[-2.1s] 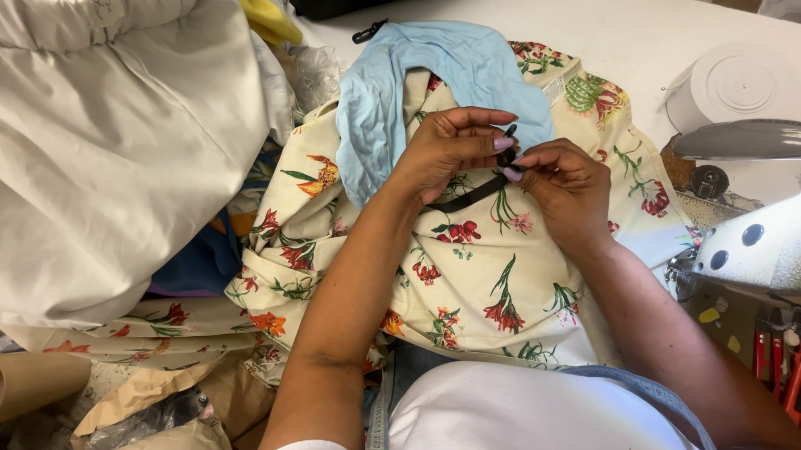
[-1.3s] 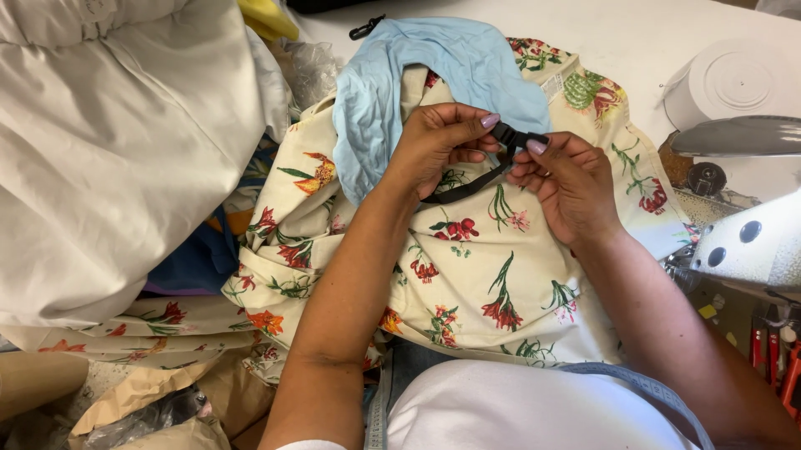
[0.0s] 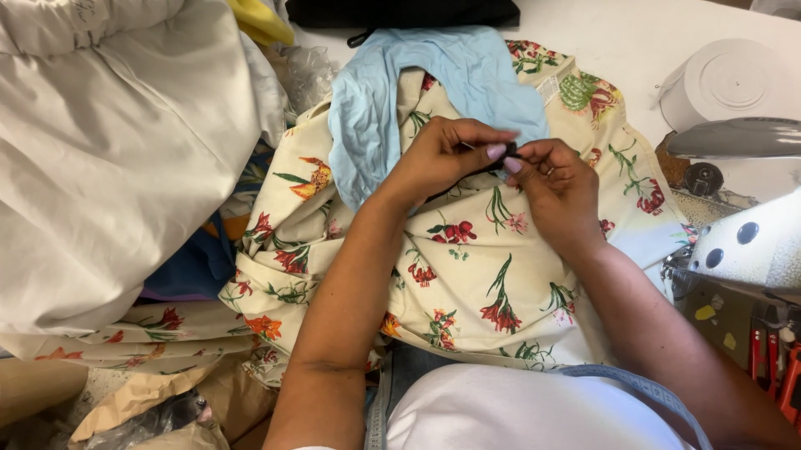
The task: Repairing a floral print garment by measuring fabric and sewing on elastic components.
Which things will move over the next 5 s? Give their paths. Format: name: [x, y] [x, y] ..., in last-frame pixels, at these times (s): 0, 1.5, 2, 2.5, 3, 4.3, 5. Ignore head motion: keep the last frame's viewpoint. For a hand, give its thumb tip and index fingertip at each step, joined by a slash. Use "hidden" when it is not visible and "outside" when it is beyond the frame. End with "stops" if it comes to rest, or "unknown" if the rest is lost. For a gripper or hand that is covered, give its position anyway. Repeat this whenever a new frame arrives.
light blue fabric piece with black buckle strap: [432, 58] [434, 67] [436, 64] [435, 62] [437, 61] [436, 66] [431, 74]
left hand: [505, 149]/[516, 126] [519, 176]/[506, 114] [497, 170]/[506, 157] [499, 169]/[513, 163] [506, 161]/[519, 155] [506, 159]/[497, 140] [503, 157]/[513, 148]
right hand: [513, 159]/[520, 153] [526, 155]/[530, 152] [504, 172]/[518, 165] [505, 178]/[534, 168] [505, 169]/[528, 154] [510, 165]/[518, 153] [508, 179]/[526, 161]

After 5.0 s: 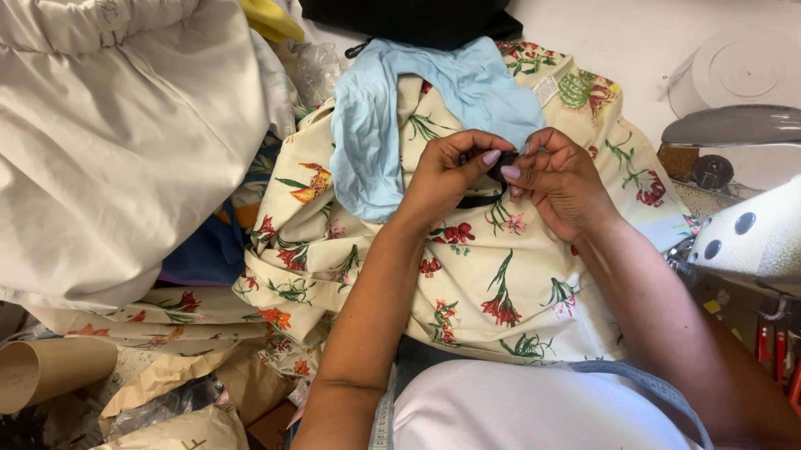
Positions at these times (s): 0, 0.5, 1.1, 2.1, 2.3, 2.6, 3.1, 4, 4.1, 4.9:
left hand: [501, 149]/[510, 141] [504, 160]/[516, 152] [470, 138]/[482, 122] [494, 169]/[492, 162] [480, 163]/[485, 157] [495, 156]/[500, 158] [501, 152]/[488, 127] [503, 144]/[493, 131] stops
right hand: [507, 172]/[527, 154] [510, 177]/[529, 155] [527, 149]/[540, 141] [516, 163]/[517, 156] [519, 157]/[524, 158] [510, 156]/[516, 159] [514, 153]/[513, 155] [530, 148]/[529, 142] [529, 147]/[529, 142] [509, 146]/[515, 157]

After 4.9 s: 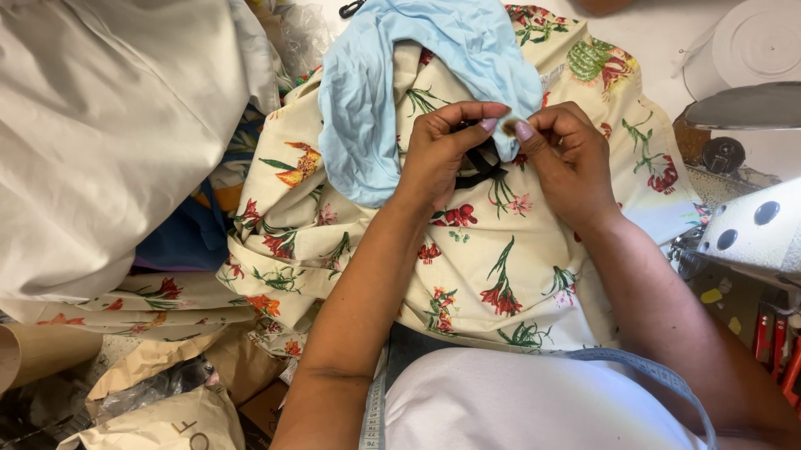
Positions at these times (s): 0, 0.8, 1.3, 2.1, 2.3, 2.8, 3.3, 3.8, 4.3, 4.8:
light blue fabric piece with black buckle strap: [428, 31] [379, 19] [402, 17] [480, 45] [439, 8] outside [416, 135] stops
cream floral print garment: [467, 252] [467, 252] [467, 252] [461, 239] [462, 232] [470, 208] [481, 213] [463, 245] [473, 239] [463, 232]
left hand: [510, 128]/[504, 110] [443, 126]/[467, 105] [344, 27]/[341, 24] [422, 111]/[435, 77] [373, 18]/outside [321, 41]/[315, 30] [511, 178]/[530, 117] [589, 306]/[583, 216] [645, 340]/[665, 310] [618, 347]/[614, 339]
right hand: [515, 124]/[520, 137] [496, 145]/[505, 129] [481, 163]/[490, 131] [492, 166]/[499, 141] [491, 165]/[497, 142] [493, 157]/[498, 141] [502, 183]/[495, 151] [681, 387]/[678, 368] [679, 347]/[689, 327] [694, 325]/[699, 300]

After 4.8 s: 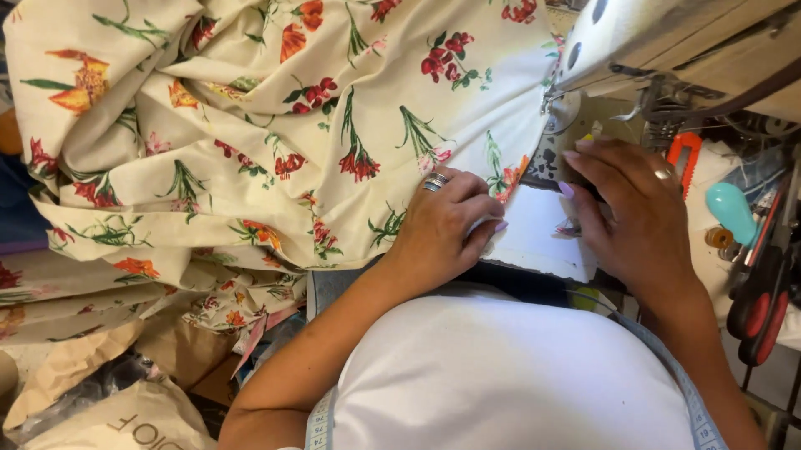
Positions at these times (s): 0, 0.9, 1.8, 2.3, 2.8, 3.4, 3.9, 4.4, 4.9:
cream floral print garment: [313, 125] [307, 129] [281, 123] [304, 102] stops
light blue measuring tape: [670, 363] [670, 363] [670, 363] [670, 363] [670, 363] [670, 363] [623, 339] [576, 316] [526, 291]
left hand: [502, 220]/[497, 213] [505, 216]/[500, 201] [450, 43]/outside [511, 57]/outside [419, 74]/outside [535, 324]/[555, 282] [297, 364]/[351, 328] [288, 320]/[320, 303] [471, 235]/[476, 235]
right hand: [567, 180]/[568, 152] [556, 215]/[538, 204] [526, 225]/[513, 214] [490, 229]/[490, 205] [544, 288]/[543, 274] [610, 366]/[590, 319] outside/[689, 400] unknown

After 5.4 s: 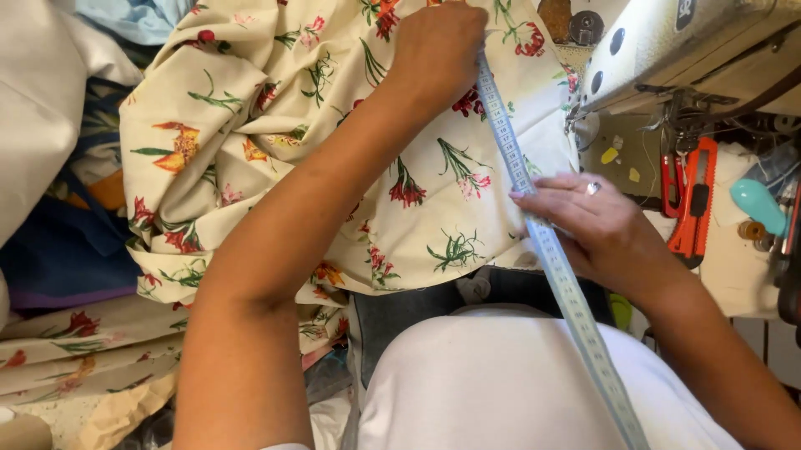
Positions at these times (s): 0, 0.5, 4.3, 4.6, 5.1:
light blue measuring tape: [532, 212] [489, 197] [453, 226] [467, 224] [480, 191]
left hand: [454, 52]/[462, 52] [532, 40]/outside [523, 120]/[502, 114] [500, 149]/[542, 53] [507, 149]/[547, 50]
right hand: [531, 236]/[524, 200] [499, 194]/[480, 179] [445, 299]/[434, 284] [448, 302]/[436, 285] [662, 168]/[677, 172]

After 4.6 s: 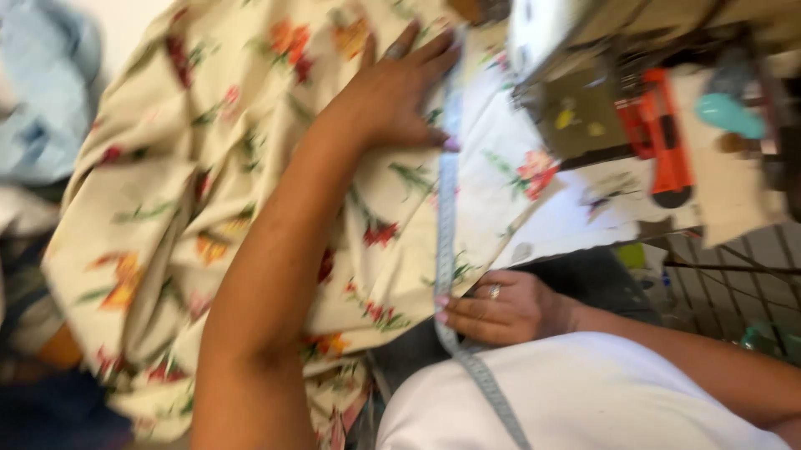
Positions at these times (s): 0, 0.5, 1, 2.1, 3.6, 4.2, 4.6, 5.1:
light blue measuring tape: [447, 250] [448, 217] [450, 203] [443, 217] [443, 220] stops
orange-red striped pen: hidden hidden hidden [766, 105] outside [739, 201] [654, 297] [639, 356]
right hand: [460, 326]/[441, 313] [618, 111]/[634, 110] [595, 66]/[604, 66] [551, 18]/[547, 14] outside [737, 202]/[707, 197] [695, 378]/[630, 317] [749, 420]/[708, 435]

